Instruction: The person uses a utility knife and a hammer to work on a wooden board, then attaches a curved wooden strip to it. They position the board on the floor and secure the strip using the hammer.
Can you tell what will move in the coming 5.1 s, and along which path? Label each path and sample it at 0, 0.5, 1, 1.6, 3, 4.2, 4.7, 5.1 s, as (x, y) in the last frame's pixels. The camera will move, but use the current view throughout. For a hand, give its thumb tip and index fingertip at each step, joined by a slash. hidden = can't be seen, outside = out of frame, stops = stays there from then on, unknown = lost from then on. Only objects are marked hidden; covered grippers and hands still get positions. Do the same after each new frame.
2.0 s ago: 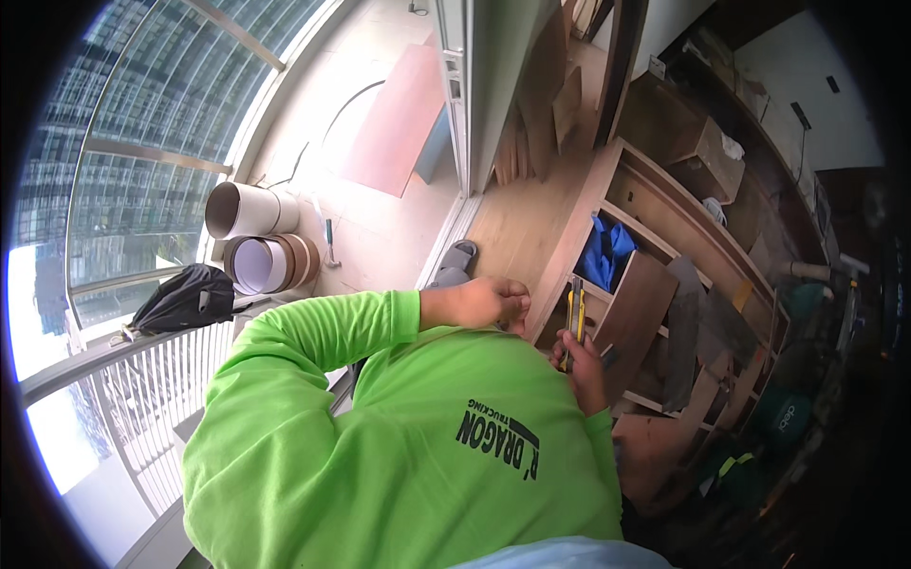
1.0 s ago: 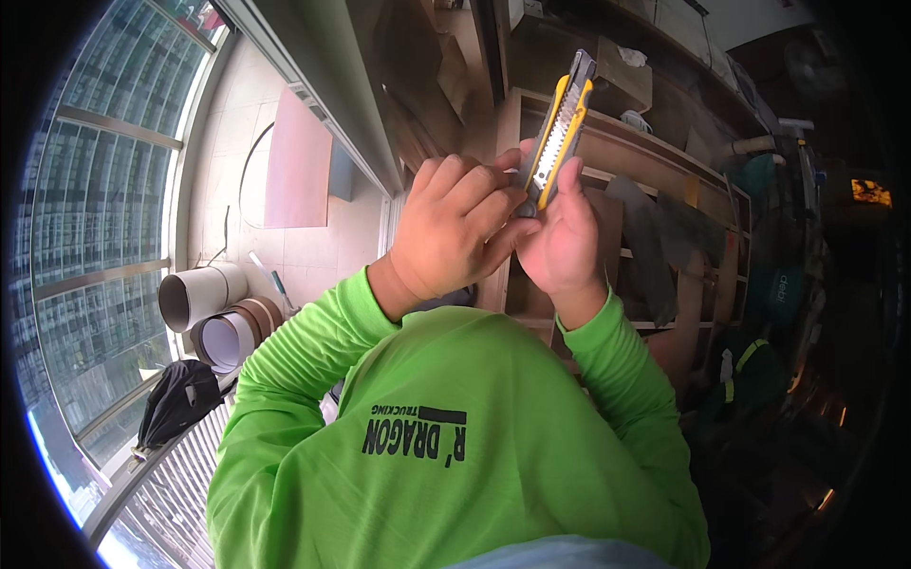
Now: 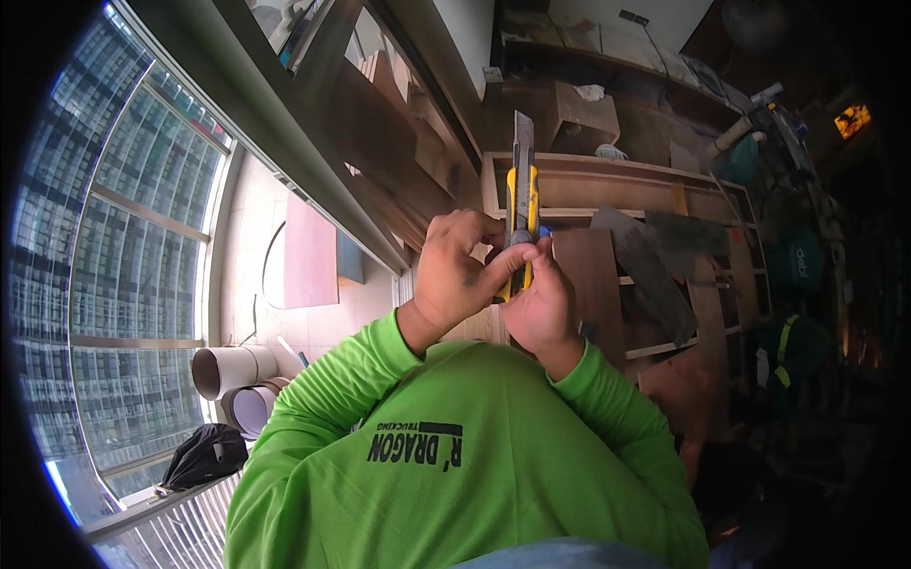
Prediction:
yellow utility knife: (522, 206) (523, 205) (519, 223) (510, 228) (511, 214) (503, 225) stops
left hand: (532, 257)/(496, 242) (532, 262)/(496, 240) (512, 178)/(509, 158) (491, 152)/(494, 162) (515, 243)/(498, 275) (509, 265)/(504, 243) (513, 264)/(502, 247) (507, 263)/(511, 239)
right hand: (552, 240)/(506, 233) (557, 238)/(501, 239) (555, 249)/(498, 265) (548, 251)/(493, 272) (546, 249)/(503, 258) (536, 250)/(507, 265) (535, 249)/(510, 262) (525, 252)/(508, 264)

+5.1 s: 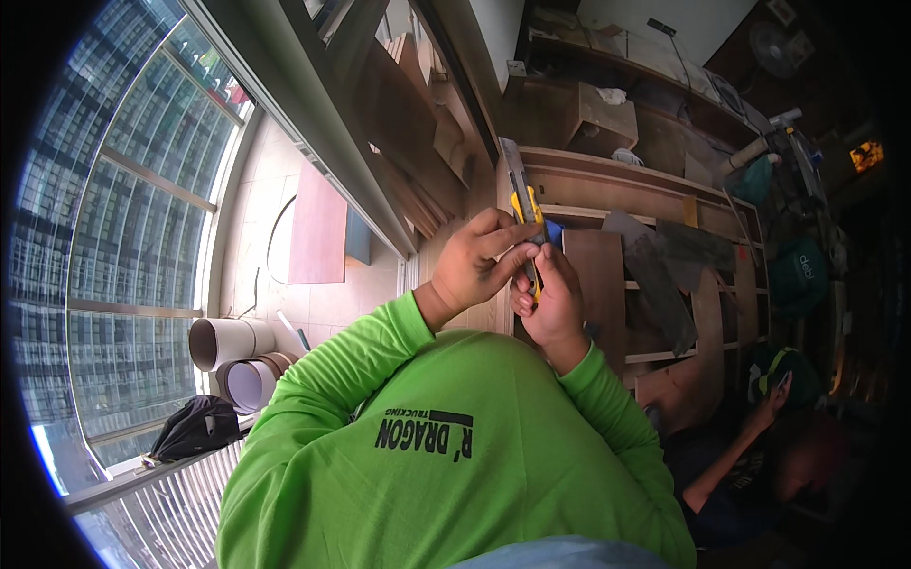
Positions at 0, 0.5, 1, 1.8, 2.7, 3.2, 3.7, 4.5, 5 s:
yellow utility knife: (527, 213) (525, 213) (498, 225) (335, 238) (246, 267) (202, 291) (162, 326) (231, 336) (269, 283)
left hand: (529, 254)/(536, 231) (522, 221)/(524, 263) (513, 254)/(486, 247) (335, 245)/(359, 272) (256, 273)/(253, 279) (211, 296)/(207, 297) (160, 319)/(168, 319) (228, 346)/(233, 335) (267, 290)/(269, 281)
right hand: (547, 246)/(530, 256) (552, 245)/(528, 257) (530, 249)/(512, 259) (354, 244)/(355, 247) (252, 257)/(263, 274) (206, 284)/(213, 297) (168, 325)/(166, 324) (188, 252)/(187, 245) (193, 287)/(193, 286)

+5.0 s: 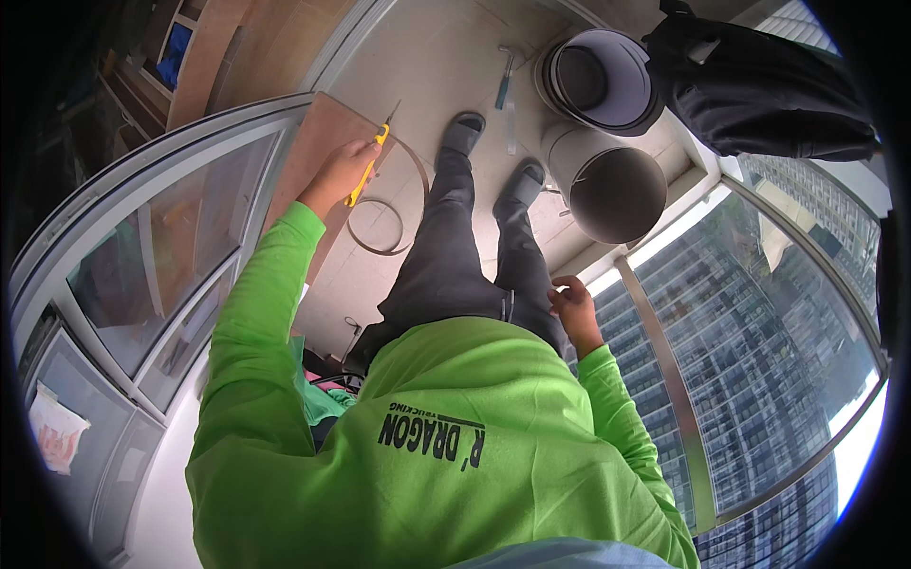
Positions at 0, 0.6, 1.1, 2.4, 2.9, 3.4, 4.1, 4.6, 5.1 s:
yellow utility knife: (372, 156) (381, 117) (387, 114) (458, 217) (458, 221) (460, 221) stops
claw hammer with teal handle: (505, 77) (505, 77) (503, 79) (464, 184) stops
curved wooden edging strip: (424, 192) (424, 192) (424, 192) (425, 186) (419, 193) (410, 197) (399, 194) (397, 195) (391, 195)
left hand: (376, 147)/(377, 161) (385, 106)/(386, 117) (388, 110)/(389, 113) (405, 148)/(390, 132) (402, 151)/(391, 139) (398, 153)/(392, 141) stops
right hand: (550, 288)/(551, 288) (501, 118)/(503, 124) (502, 93)/(511, 98) (457, 213)/(452, 219) (457, 217)/(453, 223) stops

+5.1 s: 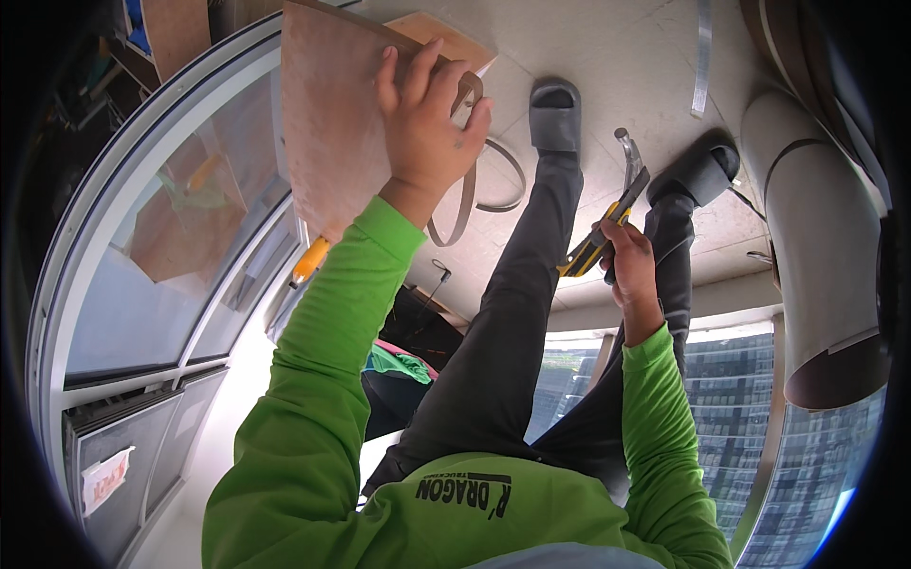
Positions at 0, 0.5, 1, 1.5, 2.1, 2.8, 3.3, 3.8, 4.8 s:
curved wooden edging strip: (468, 192) (451, 201) (445, 203) (446, 202) (484, 196) (441, 207) (433, 217) (434, 218) hidden

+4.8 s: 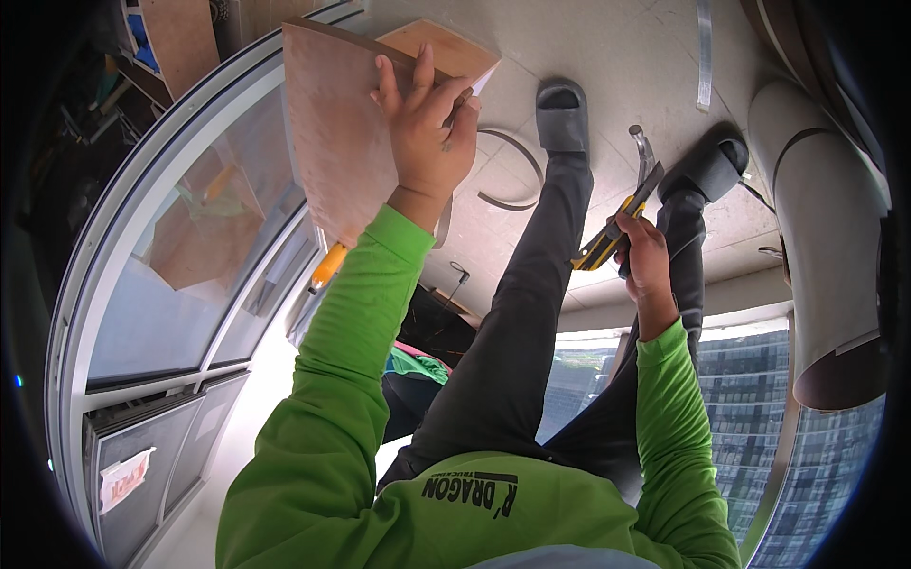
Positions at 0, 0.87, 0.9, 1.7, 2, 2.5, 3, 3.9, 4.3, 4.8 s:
yellow utility knife: (621, 222) (624, 226) (624, 225) (603, 195) (602, 211) (428, 145) (441, 154) (437, 152) stops
claw hammer with teal handle: (636, 198) (643, 205) (642, 204) (621, 167) (639, 191) (627, 206) (576, 180) (575, 197) stops
right hand: (622, 217)/(611, 224) (628, 220)/(616, 226) (628, 219)/(616, 226) (601, 191)/(586, 195) (603, 216)/(584, 223) (601, 244)/(630, 207) (553, 220)/(553, 202) (555, 230)/(555, 219) stops

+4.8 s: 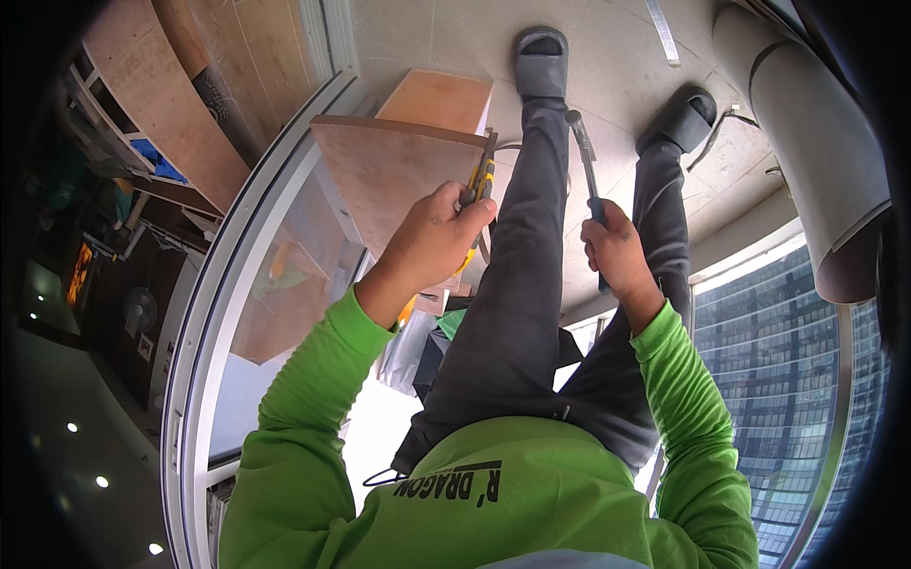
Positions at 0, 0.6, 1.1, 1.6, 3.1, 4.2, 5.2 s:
claw hammer with teal handle: (592, 192) (585, 190) (587, 189) (586, 188) (583, 189) (507, 122) (510, 120)
right hand: (585, 220)/(581, 216) (583, 203)/(572, 208) (585, 202)/(575, 212) (584, 203)/(574, 214) (581, 206)/(573, 219) (484, 130)/(488, 139) (489, 133)/(492, 141)

